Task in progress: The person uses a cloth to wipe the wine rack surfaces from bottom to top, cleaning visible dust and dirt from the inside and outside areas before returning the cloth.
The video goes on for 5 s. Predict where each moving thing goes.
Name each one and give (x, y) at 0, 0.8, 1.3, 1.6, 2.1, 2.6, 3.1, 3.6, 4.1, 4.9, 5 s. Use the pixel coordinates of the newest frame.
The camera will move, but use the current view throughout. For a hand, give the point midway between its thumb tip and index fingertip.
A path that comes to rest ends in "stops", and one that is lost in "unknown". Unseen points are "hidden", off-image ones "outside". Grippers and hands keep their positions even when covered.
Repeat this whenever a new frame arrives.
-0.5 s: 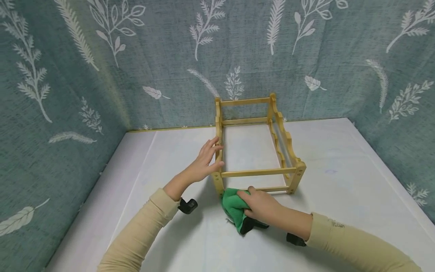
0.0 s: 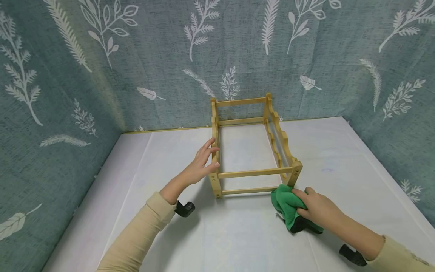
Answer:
green cloth: (290, 208) (310, 180) (295, 208) (303, 192) (293, 179) (221, 194) (284, 188) (255, 203) (251, 189) (244, 226) (232, 227)
right hand: (285, 201) (302, 176) (290, 197) (301, 182) (288, 172) (223, 186) (284, 178) (255, 194) (252, 180) (239, 213) (229, 215)

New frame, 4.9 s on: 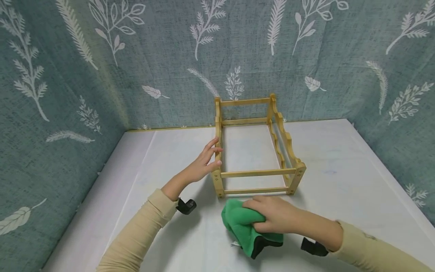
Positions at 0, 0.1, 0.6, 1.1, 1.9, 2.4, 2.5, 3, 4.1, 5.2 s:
green cloth: (247, 226) (235, 227) (225, 204) (225, 209) (232, 198) (314, 144) (312, 155) (309, 171) (301, 142) (223, 137)
wooden wine rack: (254, 145) (254, 145) (254, 145) (254, 145) (254, 145) (254, 145) (254, 145) (251, 153) (249, 159) (249, 159)
left hand: (218, 155) (218, 154) (217, 155) (217, 155) (217, 155) (218, 155) (217, 156) (213, 166) (208, 142) (212, 135)
right hand: (242, 213) (232, 214) (222, 194) (222, 197) (231, 185) (307, 139) (308, 144) (304, 162) (295, 133) (215, 136)

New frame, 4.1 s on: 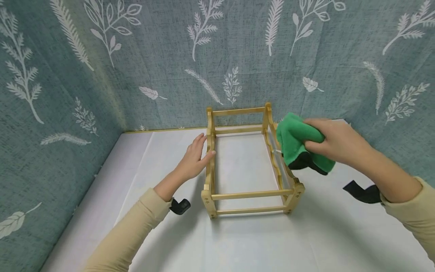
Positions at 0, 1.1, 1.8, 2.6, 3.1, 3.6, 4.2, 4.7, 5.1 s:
green cloth: (300, 144) (221, 138) (239, 136) (231, 137) (245, 138) (228, 140) (231, 135) (228, 122) (253, 118)
right hand: (294, 134) (213, 137) (236, 128) (228, 131) (243, 136) (222, 133) (227, 127) (223, 113) (246, 107)

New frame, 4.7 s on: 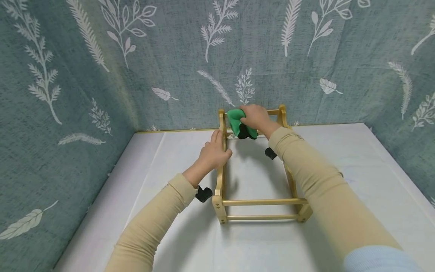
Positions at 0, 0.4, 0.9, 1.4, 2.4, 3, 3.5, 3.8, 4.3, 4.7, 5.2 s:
green cloth: (240, 124) (266, 120) (232, 123) (269, 119) (270, 115) (295, 104) (297, 128) (297, 129) (310, 123) (341, 146) (339, 180)
left hand: (221, 139) (220, 139) (220, 139) (221, 139) (221, 139) (221, 139) (222, 140) (238, 176) (262, 199) (251, 193) (226, 177)
right hand: (235, 115) (260, 109) (230, 112) (263, 109) (267, 103) (289, 94) (290, 120) (291, 121) (308, 113) (336, 134) (331, 170)

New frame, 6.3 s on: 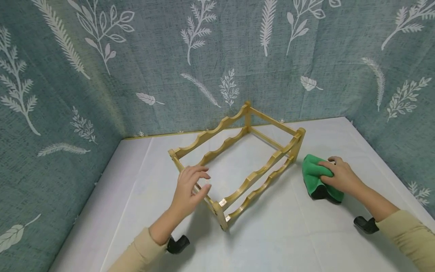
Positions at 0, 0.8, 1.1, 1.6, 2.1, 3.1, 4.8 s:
green cloth: (320, 179) (317, 179) (316, 178) (314, 180) (314, 180) (279, 184) (302, 181)
wooden wine rack: (241, 161) (240, 156) (242, 151) (245, 142) (246, 138) stops
left hand: (206, 181) (207, 189) (200, 178) (196, 158) (193, 151) (194, 132) unknown
right hand: (312, 170) (308, 173) (308, 173) (307, 176) (306, 176) (270, 175) (296, 174)

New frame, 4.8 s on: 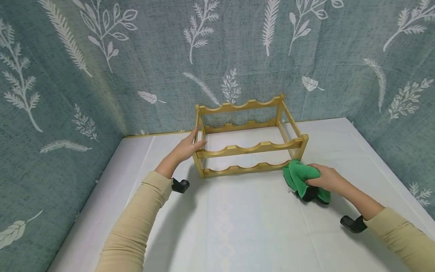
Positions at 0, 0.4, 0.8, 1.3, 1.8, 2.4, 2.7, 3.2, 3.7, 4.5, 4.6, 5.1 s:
green cloth: (303, 181) (253, 190) (211, 189) (243, 184) (299, 178) (316, 153) (309, 166) (312, 163) (319, 149) (208, 168) (212, 166) (286, 157)
right hand: (297, 174) (247, 181) (209, 181) (241, 177) (296, 174) (313, 145) (306, 159) (310, 156) (317, 143) (209, 161) (213, 160) (286, 150)

